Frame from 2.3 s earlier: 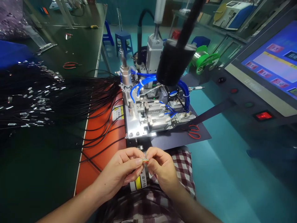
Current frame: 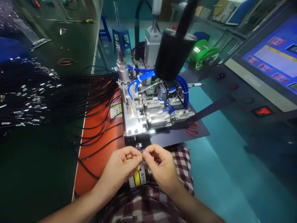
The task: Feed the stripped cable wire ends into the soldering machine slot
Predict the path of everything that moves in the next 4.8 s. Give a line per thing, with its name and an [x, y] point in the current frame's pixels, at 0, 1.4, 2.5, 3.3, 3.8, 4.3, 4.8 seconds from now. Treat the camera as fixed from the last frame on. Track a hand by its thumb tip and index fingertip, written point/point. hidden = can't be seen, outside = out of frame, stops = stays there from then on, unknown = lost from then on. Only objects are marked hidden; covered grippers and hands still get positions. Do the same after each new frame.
black cable with stripped wire ends: [142, 155] [143, 157] [141, 145] stops
left hand: [145, 156]/[142, 162] [145, 157]/[142, 163] [129, 152]/[139, 145] stops
right hand: [144, 153]/[144, 158] [147, 156]/[150, 164] [144, 143]/[146, 148] stops

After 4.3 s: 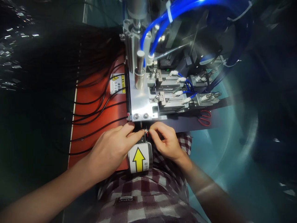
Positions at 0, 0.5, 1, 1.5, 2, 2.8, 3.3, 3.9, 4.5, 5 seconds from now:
right hand: [151, 131]/[151, 137] [151, 130]/[152, 136] [151, 130]/[152, 136] [151, 129]/[152, 136] [154, 126]/[153, 133] [150, 128]/[151, 133] [150, 135]/[150, 140] [146, 126]/[147, 131] [148, 128]/[151, 132] [153, 128]/[152, 131]

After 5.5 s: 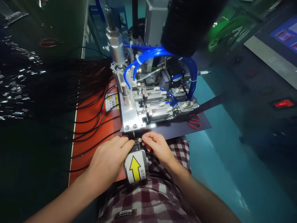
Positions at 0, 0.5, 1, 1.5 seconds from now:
left hand: [125, 148]/[133, 145] [127, 152]/[138, 143] [133, 148]/[139, 142] [124, 152]/[132, 142]

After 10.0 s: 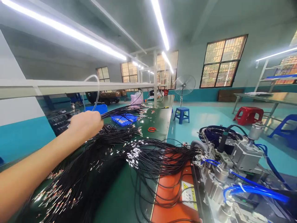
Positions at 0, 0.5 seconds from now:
bundle of black cables: [101, 116] [107, 221]
left hand: [101, 121]/[96, 123] outside

